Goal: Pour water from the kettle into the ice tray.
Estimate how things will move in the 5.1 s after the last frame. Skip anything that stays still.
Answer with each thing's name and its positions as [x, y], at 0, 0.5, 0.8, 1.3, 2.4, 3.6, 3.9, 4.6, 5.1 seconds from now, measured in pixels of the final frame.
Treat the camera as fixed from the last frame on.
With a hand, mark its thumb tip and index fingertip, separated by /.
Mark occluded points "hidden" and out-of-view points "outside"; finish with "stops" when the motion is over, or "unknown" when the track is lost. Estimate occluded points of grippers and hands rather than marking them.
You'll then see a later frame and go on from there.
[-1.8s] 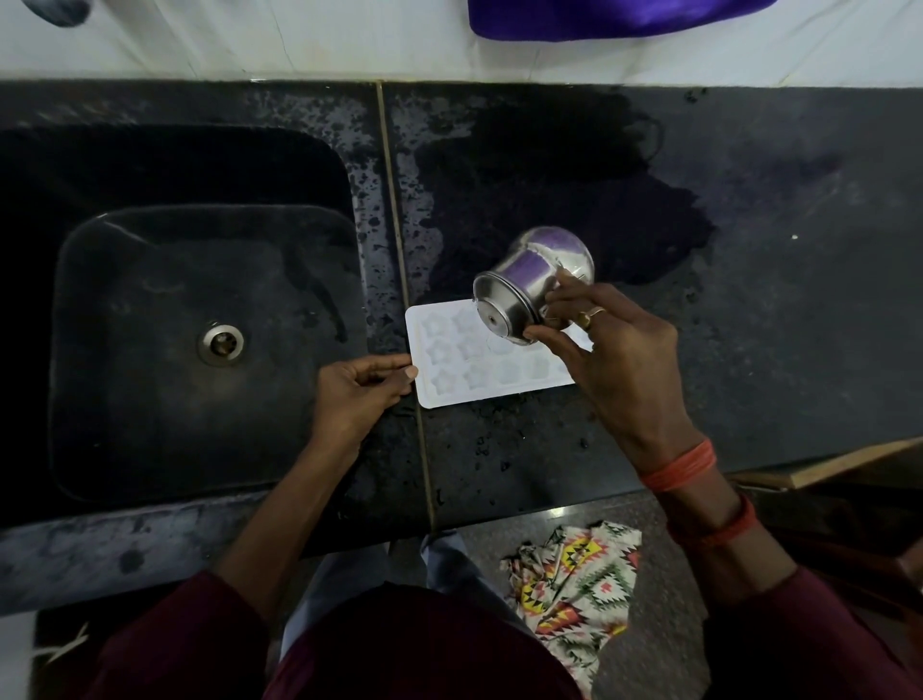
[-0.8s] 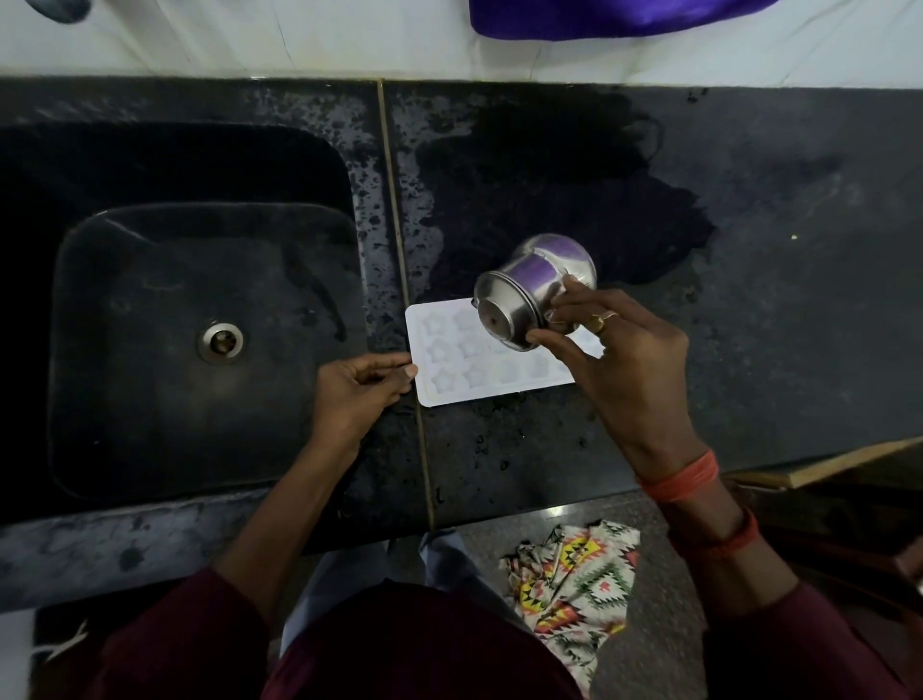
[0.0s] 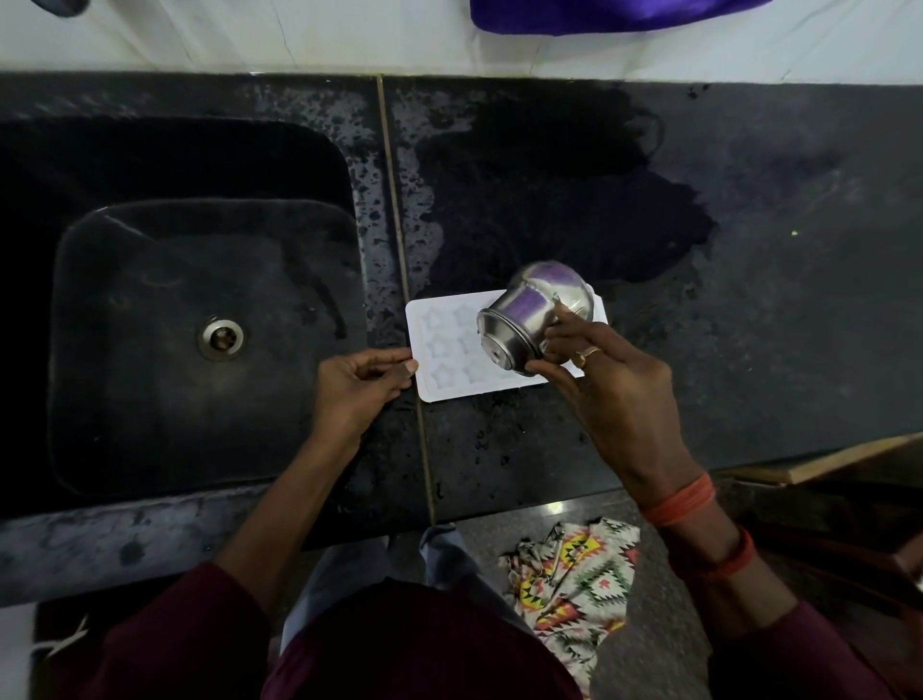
small steel kettle: [535, 316] [539, 310] [540, 308] [542, 306] [539, 346] [546, 340] [539, 346] [500, 345] [497, 343]
right hand: [538, 363]/[554, 344] [545, 358]/[559, 342] [544, 357]/[559, 341] [547, 356]/[562, 340] [544, 394]/[557, 378] [555, 394]/[566, 379] [550, 395]/[566, 376] [511, 394]/[522, 376] [510, 395]/[518, 377]

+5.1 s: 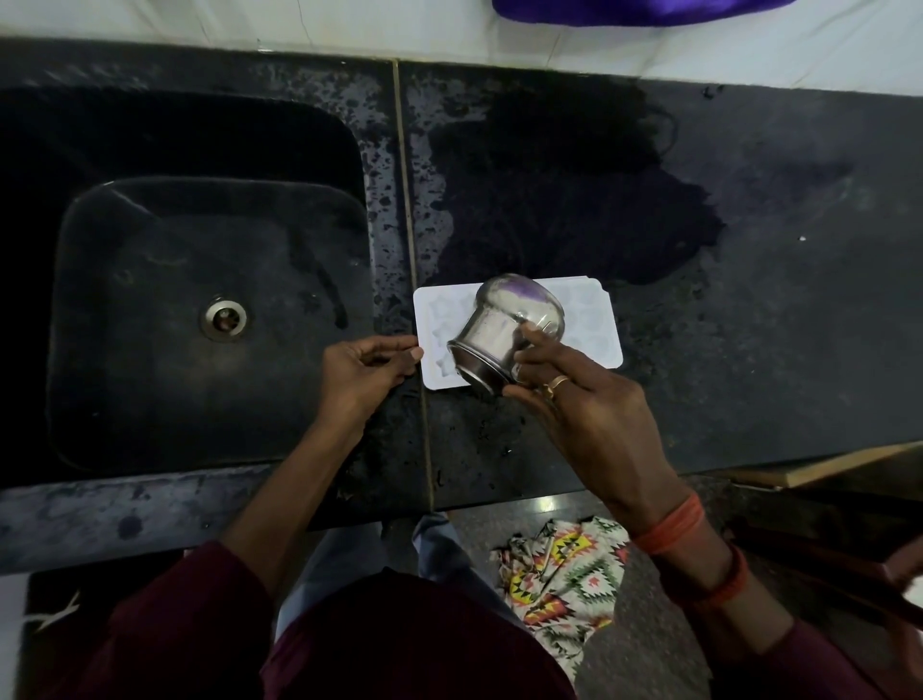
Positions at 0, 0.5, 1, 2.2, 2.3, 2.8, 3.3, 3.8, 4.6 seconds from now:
small steel kettle: [506, 332] [507, 331] [510, 330] [503, 304] stops
right hand: [517, 384]/[526, 367] [518, 385]/[526, 366] [520, 383]/[528, 366] [512, 356]/[525, 342] [510, 355]/[524, 341] [506, 353]/[516, 342] [508, 355]/[520, 340] stops

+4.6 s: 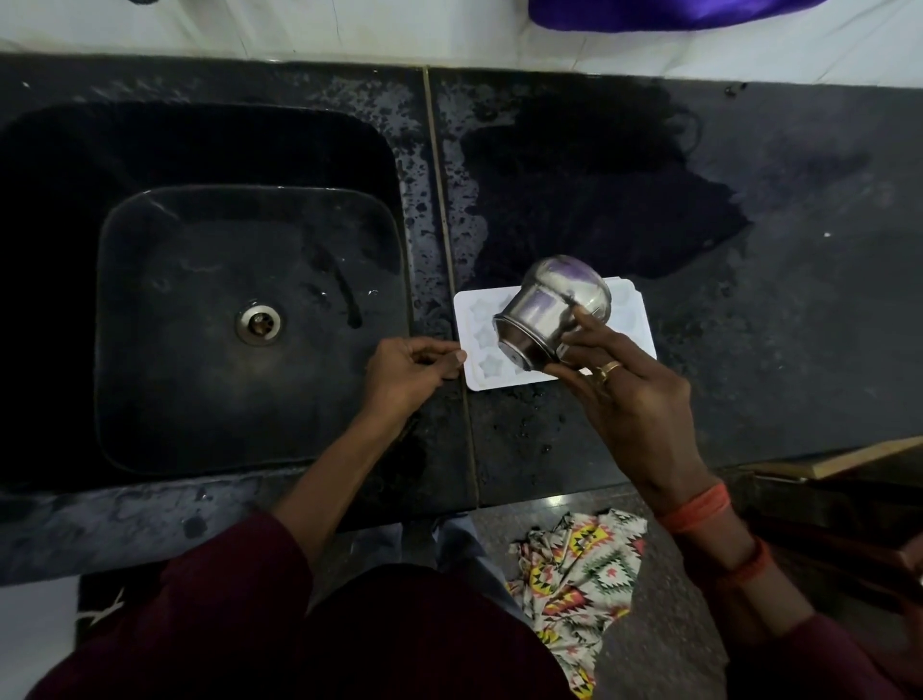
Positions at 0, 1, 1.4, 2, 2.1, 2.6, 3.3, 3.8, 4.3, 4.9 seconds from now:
small steel kettle: [551, 310] [534, 275] [540, 274] [546, 269] [549, 269] [553, 274] [552, 266] [550, 226] [536, 223] [537, 227]
right hand: [561, 361]/[571, 349] [540, 329]/[546, 320] [543, 335]/[545, 317] [554, 339]/[539, 311] [561, 328]/[566, 315] [564, 340]/[567, 322] [573, 286]/[592, 276] [591, 232]/[592, 233] [575, 231]/[569, 240] [634, 276]/[631, 273]

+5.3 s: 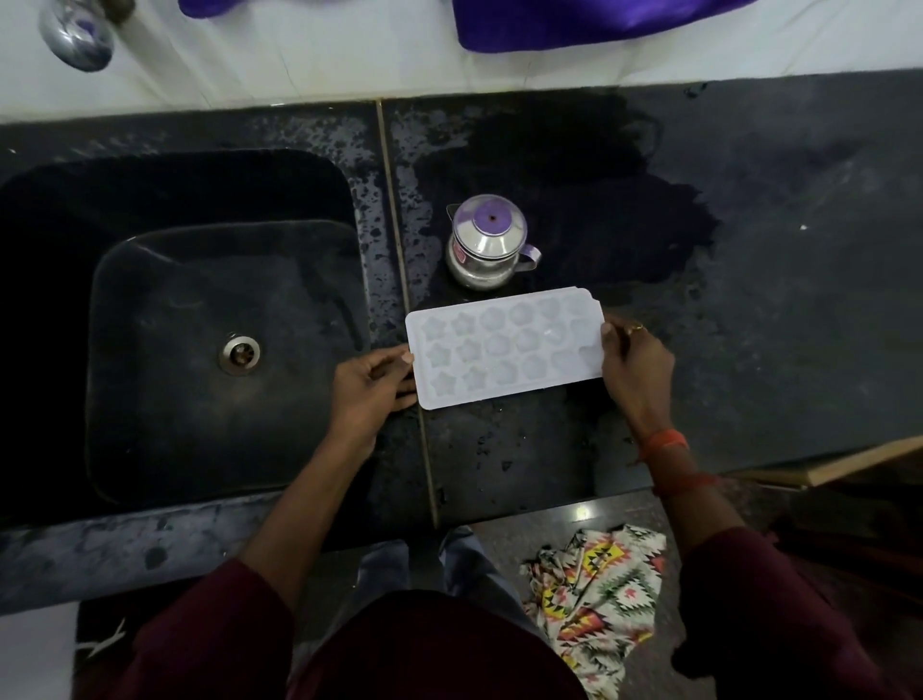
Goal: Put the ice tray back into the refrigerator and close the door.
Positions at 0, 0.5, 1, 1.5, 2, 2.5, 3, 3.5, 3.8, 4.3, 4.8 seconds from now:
white plastic ice tray: [506, 348] [515, 358] [569, 369] [610, 444] [694, 628] outside outside outside outside outside hidden
left hand: [408, 356]/[414, 348] [418, 367]/[420, 354] [462, 357]/[465, 339] [514, 381]/[520, 366] [623, 505]/[640, 493] outside outside outside outside outside unknown
right hand: [611, 329]/[605, 323] [615, 346]/[611, 339] [679, 380]/[675, 368] [719, 512]/[717, 495] outside outside outside outside outside outside unknown

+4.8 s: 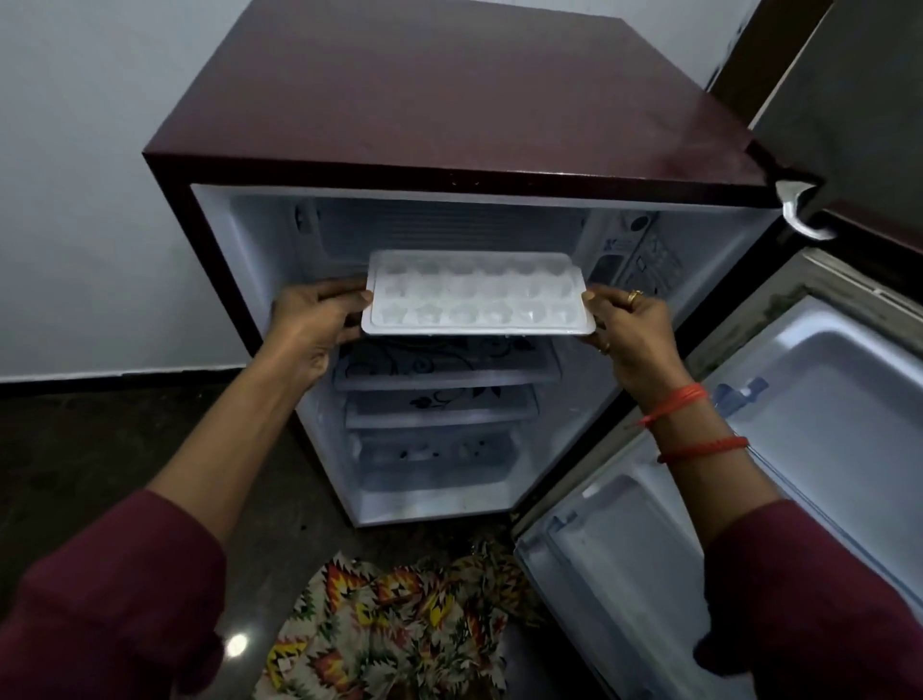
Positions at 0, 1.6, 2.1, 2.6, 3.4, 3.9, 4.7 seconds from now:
white plastic ice tray: [476, 293] hidden hidden [454, 206] stops
maroon refrigerator door: [750, 498] [750, 498] [750, 498] [750, 498] [750, 498] [750, 498] [834, 551]

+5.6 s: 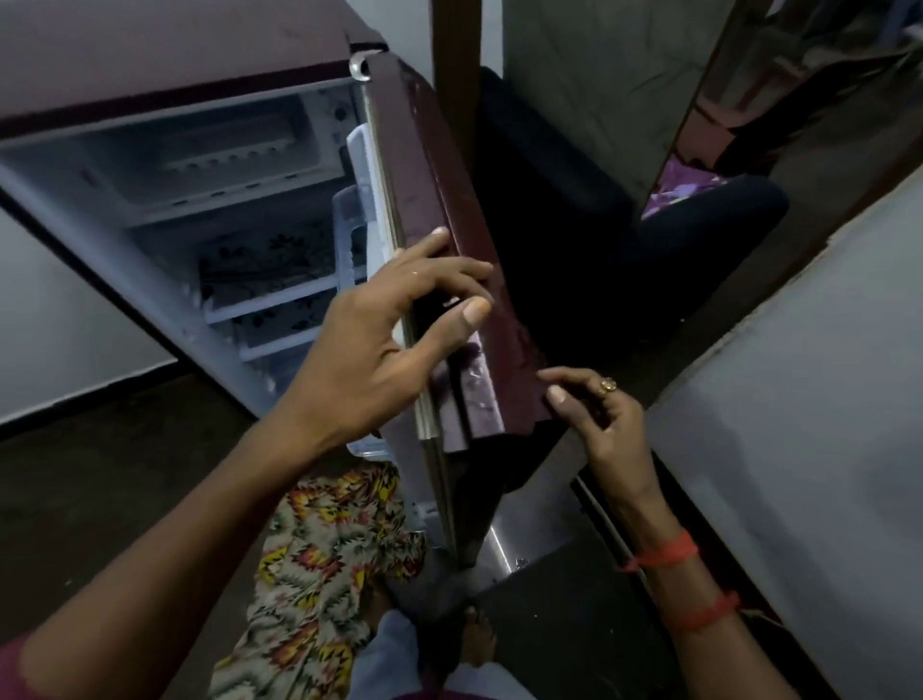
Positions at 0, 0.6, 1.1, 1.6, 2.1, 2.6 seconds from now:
maroon refrigerator door: [440, 318] [337, 296] [274, 259] [255, 233] [220, 216] [161, 191]
left hand: [474, 306]/[482, 305] [142, 321]/[165, 269] outside outside outside outside
right hand: [547, 394]/[536, 382] [245, 427]/[254, 410] [86, 359]/[108, 370] [22, 280]/[73, 294] [27, 262]/[69, 269] [30, 236]/[39, 210]

